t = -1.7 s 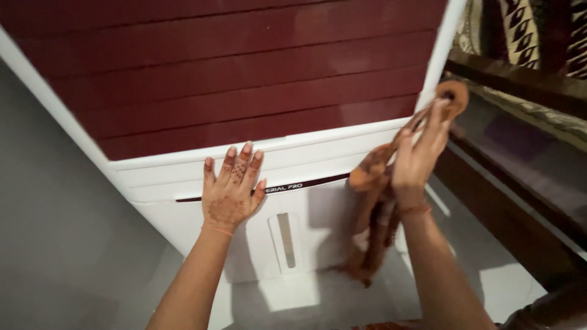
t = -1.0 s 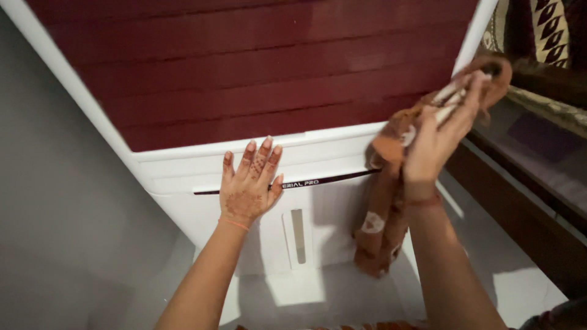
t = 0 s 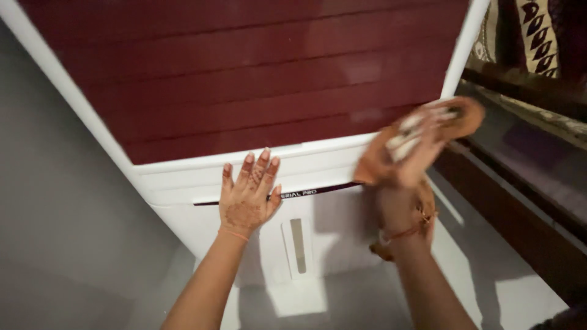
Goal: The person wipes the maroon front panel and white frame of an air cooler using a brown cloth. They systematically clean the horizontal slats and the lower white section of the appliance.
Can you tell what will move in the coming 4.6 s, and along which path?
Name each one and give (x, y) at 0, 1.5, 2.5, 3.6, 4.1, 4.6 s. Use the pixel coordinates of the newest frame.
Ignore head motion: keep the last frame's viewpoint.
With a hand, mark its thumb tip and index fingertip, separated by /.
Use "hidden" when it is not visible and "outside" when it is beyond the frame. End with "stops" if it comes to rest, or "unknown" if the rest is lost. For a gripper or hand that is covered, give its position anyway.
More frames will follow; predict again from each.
brown cloth: (404, 156) (191, 202) (173, 180) (189, 207) (229, 277) (228, 285)
left hand: (278, 182)/(277, 154) (157, 191)/(137, 187) (148, 151)/(146, 142) (151, 175)/(159, 167) (189, 234)/(200, 229) (206, 280)/(212, 276)
right hand: (366, 163)/(374, 150) (269, 198)/(263, 183) (279, 180)/(273, 168) (283, 188)/(276, 178) (282, 199)/(272, 189) (279, 204)/(270, 192)

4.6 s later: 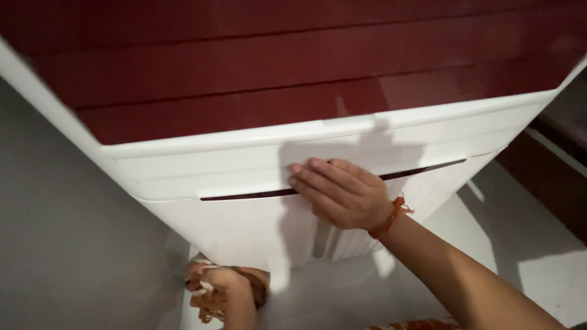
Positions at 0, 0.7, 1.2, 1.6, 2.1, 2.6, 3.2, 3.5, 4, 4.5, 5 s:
brown cloth: (225, 286) (358, 276) (353, 246) (404, 211) (419, 231) (423, 253) (548, 134) (467, 162) (499, 190) (401, 206) (482, 219)
left hand: (197, 281)/(203, 275) (328, 236)/(346, 221) (250, 245)/(239, 237) (336, 167)/(341, 129) (352, 149)/(358, 109) (355, 155)/(367, 112) (258, 82)/(202, 4) (220, 61)/outside (221, 73)/outside (222, 80)/(159, 12) (137, 208)/(49, 188)
right hand: (304, 193)/(291, 175) (332, 221)/(323, 201) (361, 241)/(361, 233) (404, 215)/(436, 189) (438, 208)/(477, 199) (439, 228)/(449, 222) (508, 133)/outside (352, 164)/(411, 109) (473, 162)/(494, 141) (308, 209)/(308, 188) (479, 178)/(481, 156)

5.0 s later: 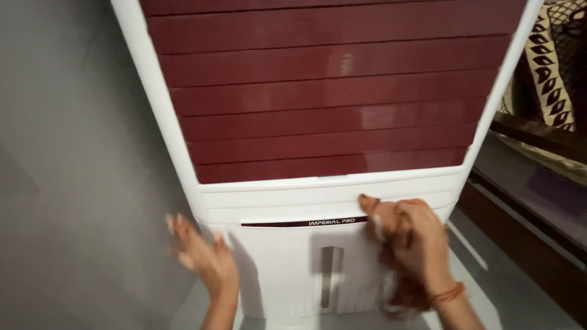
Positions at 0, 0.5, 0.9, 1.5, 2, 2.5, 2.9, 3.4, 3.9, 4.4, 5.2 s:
brown cloth: (399, 243) (279, 246) (288, 249) (339, 252) (252, 260) (233, 157) (301, 185) (376, 192) (428, 194) (350, 160) (472, 125)
left hand: (219, 232)/(180, 220) (292, 260)/(276, 236) (301, 239)/(272, 222) (367, 236)/(372, 222) (243, 233)/(234, 210) (243, 143)/(195, 116) (318, 184)/(315, 160) (382, 180)/(370, 138) (202, 123)/(167, 101) (197, 125)/(165, 101) (184, 124)/(152, 108)
right hand: (396, 221)/(396, 209) (271, 247)/(266, 229) (354, 225)/(357, 215) (379, 229)/(372, 217) (379, 226)/(375, 217) (377, 228)/(371, 219) (382, 228)/(376, 218) (375, 194)/(390, 167) (424, 172)/(466, 145) (274, 164)/(303, 116) (457, 126)/(518, 98)

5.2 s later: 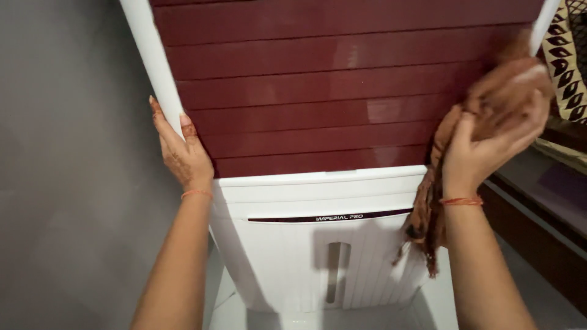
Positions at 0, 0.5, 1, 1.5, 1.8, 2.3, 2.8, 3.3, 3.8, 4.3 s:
brown cloth: (477, 124) (295, 180) (374, 194) (409, 201) (287, 208) (381, 210) (395, 227) (370, 252) (408, 239) (264, 244)
left hand: (182, 115)/(149, 98) (182, 118)/(153, 100) (180, 121)/(151, 102) (183, 120)/(154, 101) (193, 119)/(163, 101) (179, 123)/(152, 104) (313, 245)/(313, 228) (297, 249)/(296, 230) (298, 247)/(296, 224) (284, 270)/(260, 251)
right hand: (462, 124)/(526, 97) (262, 208)/(251, 173) (352, 197)/(356, 178) (374, 213)/(386, 193) (268, 238)/(256, 205) (378, 210)/(380, 184) (389, 234)/(392, 226) (374, 251)/(374, 237) (378, 236)/(381, 222) (265, 252)/(263, 215)

